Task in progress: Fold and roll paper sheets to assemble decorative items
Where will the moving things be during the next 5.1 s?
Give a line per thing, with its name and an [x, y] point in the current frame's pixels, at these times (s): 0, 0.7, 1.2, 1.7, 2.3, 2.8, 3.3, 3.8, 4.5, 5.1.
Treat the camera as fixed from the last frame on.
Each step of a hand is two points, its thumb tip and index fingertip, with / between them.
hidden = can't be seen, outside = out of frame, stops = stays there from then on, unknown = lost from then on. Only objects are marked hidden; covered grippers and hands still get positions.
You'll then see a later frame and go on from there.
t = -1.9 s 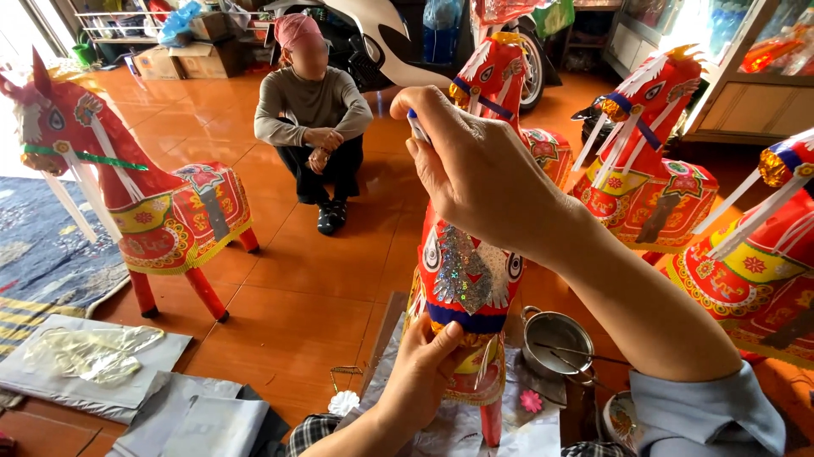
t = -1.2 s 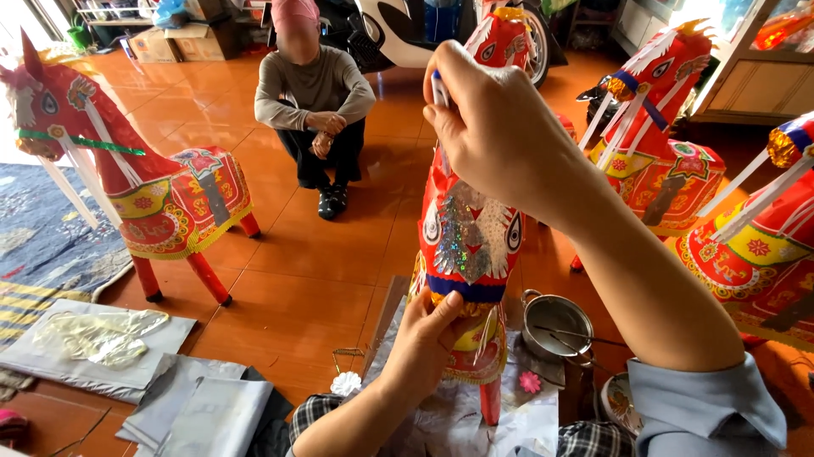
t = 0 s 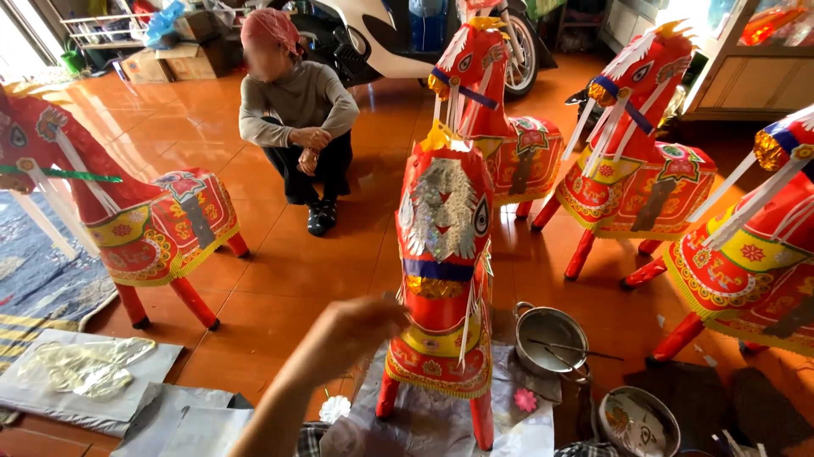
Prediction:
left hand: [398, 329]/[407, 318] [401, 155]/[431, 143] [402, 160]/[434, 145] [403, 162]/[437, 145] [408, 161]/[438, 149] [407, 152]/[435, 142] [402, 155]/[426, 137] [409, 159]/[434, 138] [406, 156]/[432, 135] [395, 161]/[431, 145]
right hand: [624, 390]/[617, 384] [506, 138]/[462, 142] [485, 139]/[443, 146] [481, 137]/[442, 146] [471, 147]/[441, 144] [472, 141]/[441, 140] [474, 137]/[441, 139] [468, 146]/[439, 136] [476, 143]/[442, 139] [483, 146]/[451, 148]

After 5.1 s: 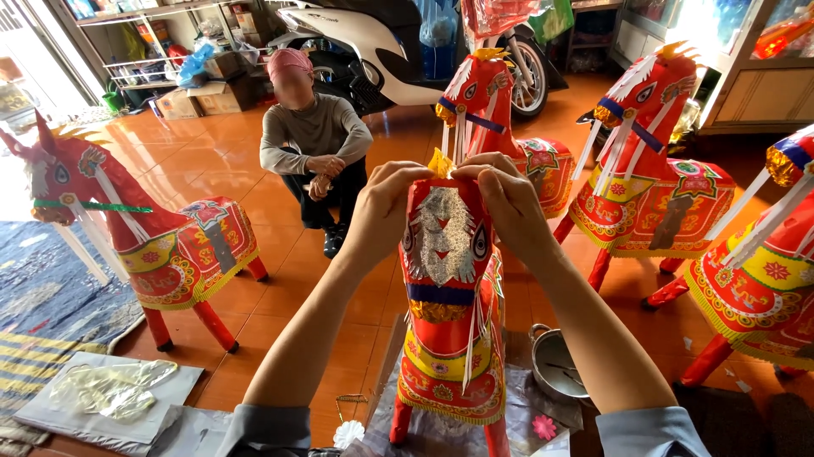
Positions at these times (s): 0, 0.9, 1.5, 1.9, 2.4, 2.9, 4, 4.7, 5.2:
red paper horse with silver forehead: [449, 307] [448, 308] [452, 309] [485, 310] [477, 318] [402, 292] [313, 281] stops
left hand: [404, 187]/[437, 171] [393, 191]/[426, 171] [360, 348]/[365, 340] [398, 430]/[395, 399] [409, 419]/[398, 401] [328, 431]/[323, 424] [320, 417]/[322, 414] outside outside
right hand: [485, 171]/[456, 173] [500, 163]/[465, 168] [529, 302]/[521, 299] [505, 454]/[495, 423] [486, 454]/[487, 435] [407, 396]/[421, 391] [388, 440]/[387, 441] outside outside

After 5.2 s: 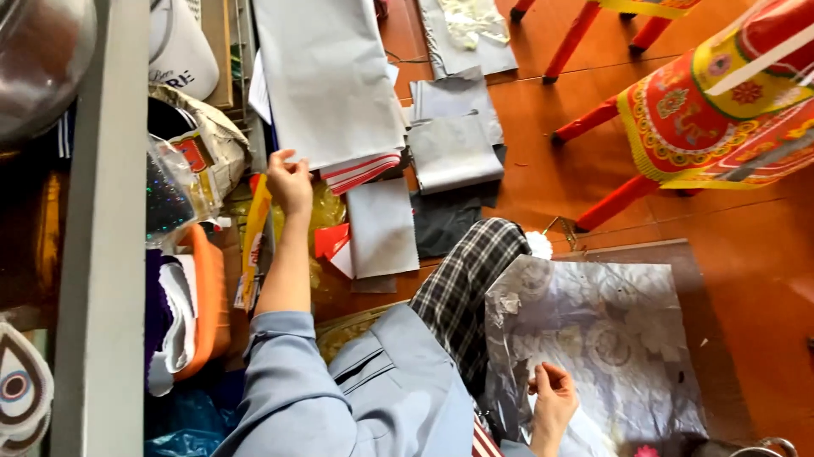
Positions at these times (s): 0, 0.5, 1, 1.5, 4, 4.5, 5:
large folded white-backed blue paper sheets: [326, 79] [326, 79] [326, 79] [326, 79] hidden hidden [669, 361]
left hand: [304, 160]/[294, 154] [315, 206]/[313, 195] [290, 161]/[284, 160] [291, 157]/[288, 156] unknown
right hand: [540, 366]/[543, 364] [549, 372]/[554, 367] [545, 375]/[550, 368] [548, 374]/[547, 369] [528, 312]/[521, 298] unknown

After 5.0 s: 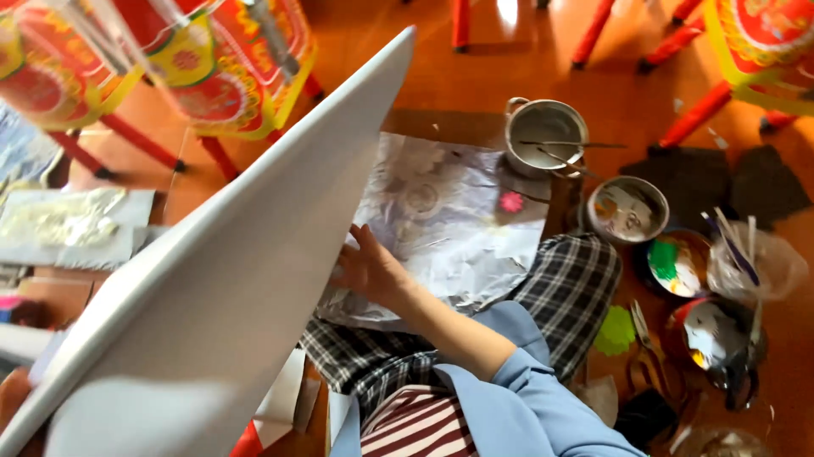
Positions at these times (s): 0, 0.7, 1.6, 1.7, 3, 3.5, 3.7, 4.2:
large folded white-backed blue paper sheets: [210, 298] [348, 200] [563, 182] [571, 189] outside outside hidden hidden
right hand: [365, 221]/[339, 220] [432, 202]/[422, 197] [599, 245]/[589, 226] [630, 232]/[620, 213] outside outside [658, 231]/[668, 221] [352, 313]/[357, 319]

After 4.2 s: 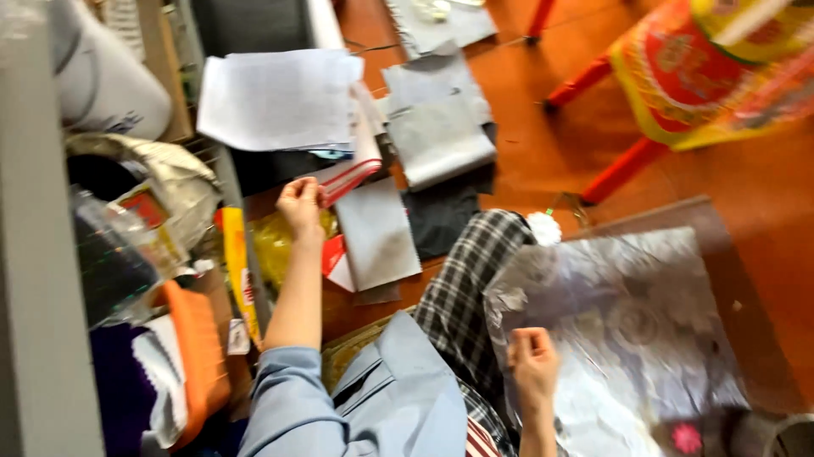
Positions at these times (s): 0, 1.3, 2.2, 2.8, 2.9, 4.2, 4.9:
stack of printed white pages: [280, 99] [280, 99] [347, 95] [340, 96] [343, 97] [307, 142] [310, 93]
folded black paper sheets: [270, 57] [270, 57] [312, 82] [303, 75] stops
left hand: [315, 181]/[310, 180] [272, 165]/[270, 167] [361, 157]/[364, 158] [310, 134]/[282, 138] [313, 139]/[298, 138] [245, 135]/[243, 138] [241, 42]/[233, 46]
right hand: [518, 334]/[516, 342] [429, 338]/[421, 327] [433, 338]/[427, 327] [427, 334]/[421, 323] [428, 333]/[422, 324] [428, 331]/[423, 321] [430, 329]/[426, 318]

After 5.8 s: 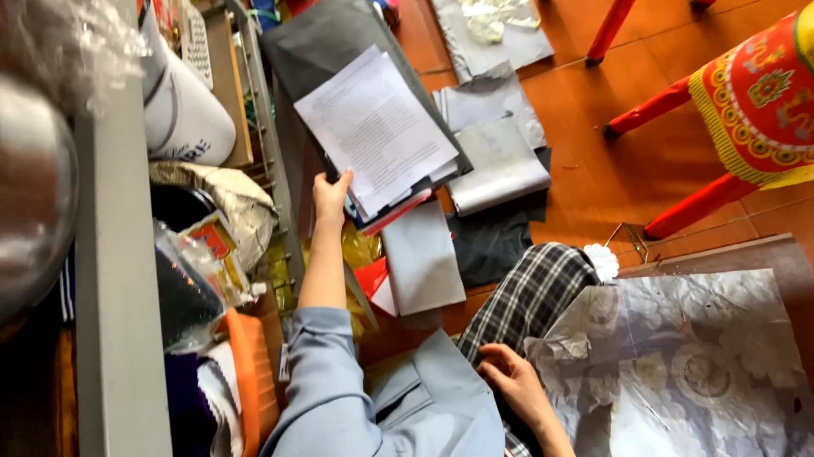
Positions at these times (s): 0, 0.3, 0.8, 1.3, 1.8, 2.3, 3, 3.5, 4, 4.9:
stack of printed white pages: [375, 131] [378, 129] [387, 122] outside [496, 116] [487, 127] [479, 131] stops
folded black paper sheets: [359, 102] [361, 103] [367, 95] outside [485, 93] [481, 99] [471, 107] stops
folded white-backed red paper sheets: [394, 212] [394, 212] [394, 212] [394, 212] [394, 212] [394, 212] [394, 212] [341, 130] [339, 120] [339, 121]
left hand: [350, 169]/[328, 173] [356, 163]/[336, 166] [362, 154]/[330, 153] outside [469, 137]/[459, 121] [467, 147]/[439, 133] [324, 205]/[321, 195] [355, 204]/[366, 210] [353, 193]/[352, 193] [351, 189]/[349, 182]
right hand: [480, 367]/[477, 354] [481, 368]/[478, 357] [483, 369]/[480, 357] [484, 361]/[479, 351] [486, 359]/[481, 349] [486, 354]/[482, 343] [477, 351]/[471, 347] stops

